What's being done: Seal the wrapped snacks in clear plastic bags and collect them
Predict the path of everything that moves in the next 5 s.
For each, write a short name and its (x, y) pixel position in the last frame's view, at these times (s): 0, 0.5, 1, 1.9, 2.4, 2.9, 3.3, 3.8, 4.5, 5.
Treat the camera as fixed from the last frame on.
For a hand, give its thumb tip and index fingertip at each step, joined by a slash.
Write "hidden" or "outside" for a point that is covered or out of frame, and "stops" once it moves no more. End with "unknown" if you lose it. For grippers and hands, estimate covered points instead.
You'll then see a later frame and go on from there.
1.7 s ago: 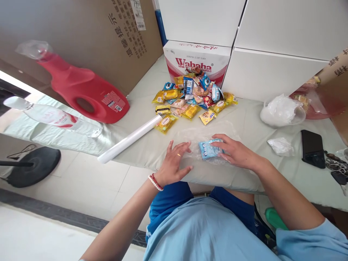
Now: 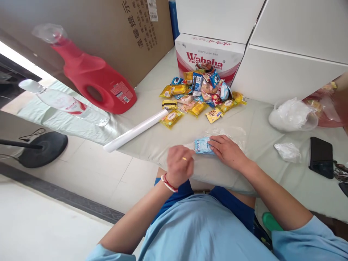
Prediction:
light blue snack packet: (206, 146) (211, 148) (212, 148) (208, 150) (214, 153) (216, 153) (204, 147) (208, 145) (207, 147) (210, 148)
clear plastic wrap piece: (209, 146) (219, 148) (218, 148) (209, 150) (218, 153) (226, 154) (205, 147) (208, 144) (207, 147) (210, 149)
left hand: (190, 154)/(194, 151) (198, 146)/(205, 141) (200, 147)/(207, 142) (195, 143)/(194, 143) (209, 153)/(208, 153) (216, 157)/(213, 149) (209, 160)/(212, 152) (199, 162)/(204, 143) (186, 144)/(184, 136) (204, 152)/(215, 149)
right hand: (211, 147)/(206, 144) (216, 130)/(215, 125) (213, 129)/(213, 129) (217, 159)/(212, 150) (225, 157)/(220, 148) (238, 149)/(238, 151) (212, 145)/(210, 147) (202, 159)/(203, 147) (213, 151)/(206, 149) (216, 149)/(206, 140)

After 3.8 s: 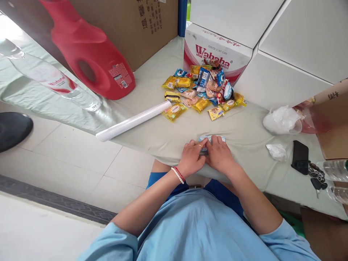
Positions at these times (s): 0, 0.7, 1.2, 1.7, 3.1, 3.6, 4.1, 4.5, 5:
light blue snack packet: (210, 141) (209, 143) (212, 144) (227, 137) (300, 119) (309, 117) hidden hidden hidden
clear plastic wrap piece: (210, 140) (208, 143) (212, 144) (227, 137) (300, 119) (309, 117) hidden hidden hidden
clear plastic wrap piece: (277, 152) (277, 152) (277, 152) (277, 152) (277, 152) (277, 152) (251, 141) (219, 148) (220, 152)
left hand: (201, 156)/(206, 139) (190, 138)/(188, 130) (206, 147)/(217, 145) (208, 138)/(206, 129) (201, 147)/(204, 146) (201, 148)/(204, 147) (220, 146)/(218, 143) (206, 145)/(200, 146) (224, 156)/(217, 158)
right hand: (204, 154)/(205, 142) (214, 147)/(208, 145) (218, 145)/(209, 135) (228, 136)/(223, 135) (302, 119)/(308, 119) (309, 130)/(304, 127) (258, 141)/(255, 140) (234, 151)/(234, 151) (230, 168)/(223, 165)

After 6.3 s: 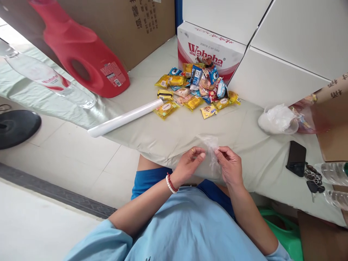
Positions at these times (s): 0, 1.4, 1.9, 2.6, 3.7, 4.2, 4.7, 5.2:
clear plastic wrap piece: (211, 153) (206, 136) (205, 154) (205, 150) (205, 148) (206, 149) (204, 152) (202, 150)
small yellow snack packet with black stripe: (208, 111) (208, 111) (208, 111) (208, 111) (208, 111) (208, 109) (210, 140) (204, 143)
left hand: (206, 154)/(206, 155) (183, 126)/(180, 132) (174, 129)/(172, 131) (199, 125)/(194, 130) (191, 132)/(191, 123) (189, 141)/(190, 130) (189, 141)/(190, 130) (188, 139)/(190, 129)
right hand: (215, 151)/(215, 151) (225, 122)/(224, 122) (215, 180)/(208, 178) (230, 178)/(222, 174) (243, 154)/(238, 150) (210, 112)/(206, 105) (207, 129)/(206, 138) (206, 150)/(201, 140)

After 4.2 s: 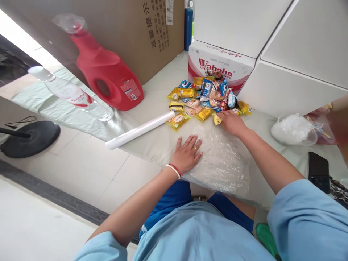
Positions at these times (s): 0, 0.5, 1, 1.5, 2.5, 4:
small yellow snack packet with black stripe: (218, 119) (224, 153) (216, 154) (212, 153) (210, 154) (210, 154)
red snack packet: (223, 104) (223, 104) (223, 104) (223, 104) (218, 120) (245, 166)
left hand: (201, 153)/(202, 141) (201, 152)/(201, 140) (200, 150)/(201, 139) (198, 149)/(199, 137) (199, 150)/(199, 137) (199, 169)/(200, 140)
right hand: (221, 122)/(216, 115) (221, 141)/(219, 150) (219, 162)/(212, 150) (214, 161)/(209, 149) (215, 125)/(217, 117) (249, 163)/(241, 164)

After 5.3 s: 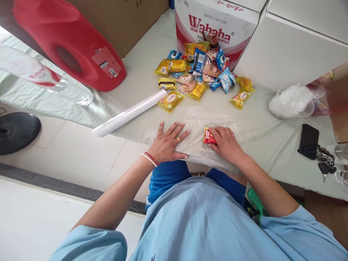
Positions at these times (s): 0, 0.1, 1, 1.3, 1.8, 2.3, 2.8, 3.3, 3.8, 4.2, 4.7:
clear plastic wrap piece: (207, 140) (207, 140) (214, 136) (219, 132) (224, 136) (210, 133) (203, 133) (208, 134) (214, 132) (220, 145) (216, 134)
red snack packet: (210, 136) (211, 136) (216, 136) (216, 136) (220, 138) (209, 135) (210, 136) (212, 134) (216, 131) (214, 131) (217, 134)
left hand: (188, 156)/(190, 131) (186, 155)/(188, 129) (190, 121)/(188, 115) (197, 130)/(204, 125) (217, 138)/(220, 135) (199, 130)/(205, 124) (194, 124)/(195, 128) (198, 129)/(199, 127) (219, 139)/(222, 136) (216, 148)/(222, 133) (214, 150)/(216, 143)
right hand: (210, 143)/(209, 129) (210, 144)/(210, 129) (242, 144)/(241, 144) (242, 122)/(239, 116) (222, 116)/(222, 115) (216, 142)/(208, 141) (219, 143)/(205, 142) (216, 144)/(205, 141) (220, 146)/(211, 145) (229, 150)/(230, 152) (219, 127)/(218, 123)

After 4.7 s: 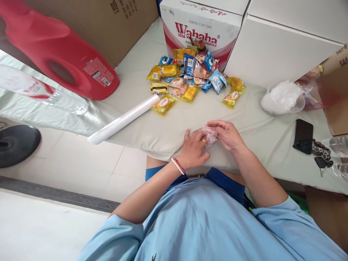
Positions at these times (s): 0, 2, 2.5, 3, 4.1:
left hand: (208, 151)/(210, 144) (195, 141)/(200, 140) (193, 140)/(199, 139) (194, 142)/(200, 140) (205, 138)/(202, 140)

